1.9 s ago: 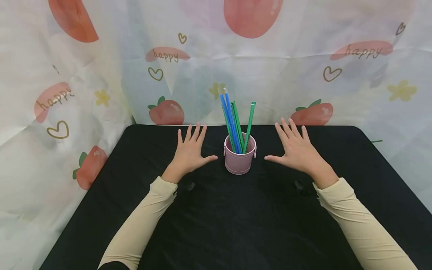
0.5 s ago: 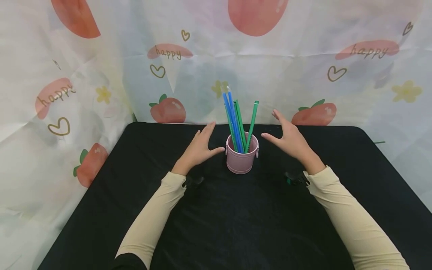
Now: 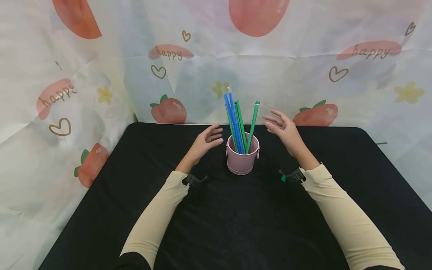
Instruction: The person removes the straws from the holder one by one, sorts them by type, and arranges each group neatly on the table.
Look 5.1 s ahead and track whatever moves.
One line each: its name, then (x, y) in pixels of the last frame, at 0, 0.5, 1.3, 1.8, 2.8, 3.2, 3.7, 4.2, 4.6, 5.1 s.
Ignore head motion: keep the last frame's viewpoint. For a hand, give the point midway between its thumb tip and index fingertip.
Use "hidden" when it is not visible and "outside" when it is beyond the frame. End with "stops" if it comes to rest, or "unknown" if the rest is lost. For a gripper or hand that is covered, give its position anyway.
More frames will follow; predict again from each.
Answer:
green wrapped straw: (252, 129) (252, 129) (252, 129) (250, 129) (259, 114) (266, 102) (283, 94) (301, 114) (307, 133) (305, 151)
left hand: (228, 132) (232, 135) (241, 144) stops
right hand: (276, 116) (270, 119) (260, 126) (257, 128) (266, 109) (275, 95) (290, 88) (309, 104) (314, 121) (310, 138)

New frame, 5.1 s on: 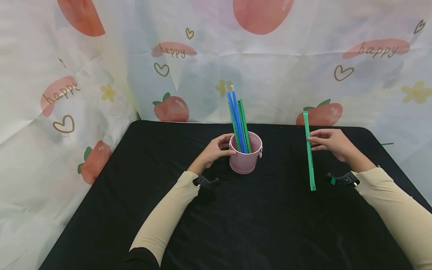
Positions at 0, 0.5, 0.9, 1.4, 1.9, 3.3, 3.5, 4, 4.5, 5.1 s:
green wrapped straw: (309, 151) (304, 156) (304, 158) (303, 159) (302, 159) (301, 164) stops
right hand: (314, 137) (308, 143) (306, 144) (306, 147) (306, 149) (306, 140) (303, 136) (286, 122) (267, 117) (255, 123)

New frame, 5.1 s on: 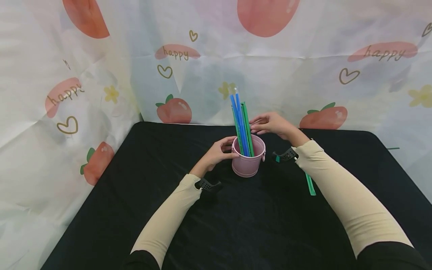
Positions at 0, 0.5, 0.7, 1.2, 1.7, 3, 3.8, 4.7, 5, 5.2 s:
green wrapped straw: (249, 129) (249, 130) (249, 130) (250, 127) (252, 123) (259, 101) (285, 108) (321, 137) (324, 145) (323, 150)
right hand: (258, 126) (255, 131) (255, 132) (256, 128) (259, 121) (265, 97) (290, 102) (325, 130) (327, 137) (327, 142)

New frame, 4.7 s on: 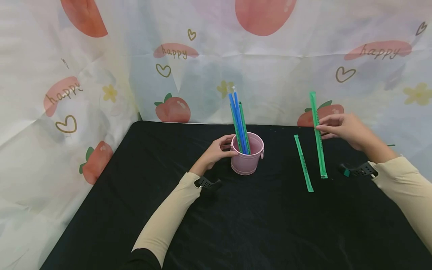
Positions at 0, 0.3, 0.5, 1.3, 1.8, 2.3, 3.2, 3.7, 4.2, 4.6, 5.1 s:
green wrapped straw: (318, 135) (322, 142) (320, 147) (317, 155) (317, 158) (316, 160) stops
right hand: (322, 128) (324, 135) (324, 139) (321, 146) (320, 148) (318, 151) (316, 153) (316, 154) (317, 155) (320, 154) (322, 145)

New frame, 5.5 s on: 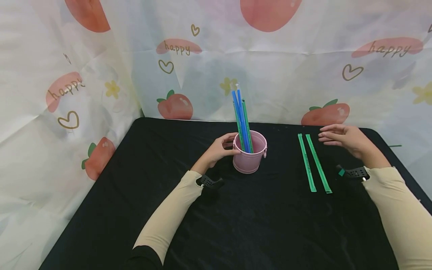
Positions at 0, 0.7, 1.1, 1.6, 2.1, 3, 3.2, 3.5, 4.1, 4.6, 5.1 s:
green wrapped straw: (248, 126) (248, 126) (248, 126) (248, 126) (248, 126) (248, 127) (248, 126) (249, 125) (252, 121) (254, 116) (257, 108)
right hand: (328, 132) (304, 114) (284, 113) (269, 115) (258, 118) (254, 128) (254, 128) (255, 126) (257, 119) (258, 112) (260, 102)

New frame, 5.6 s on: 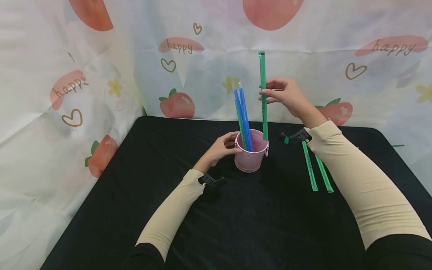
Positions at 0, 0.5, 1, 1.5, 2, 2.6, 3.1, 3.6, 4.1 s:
green wrapped straw: (264, 96) (275, 95) (296, 107) (316, 119) (329, 129) (339, 141) (344, 145) (344, 148) (343, 150)
right hand: (267, 91) (279, 89) (299, 101) (320, 111) (331, 119) (341, 130) (347, 134) (345, 137) (344, 139)

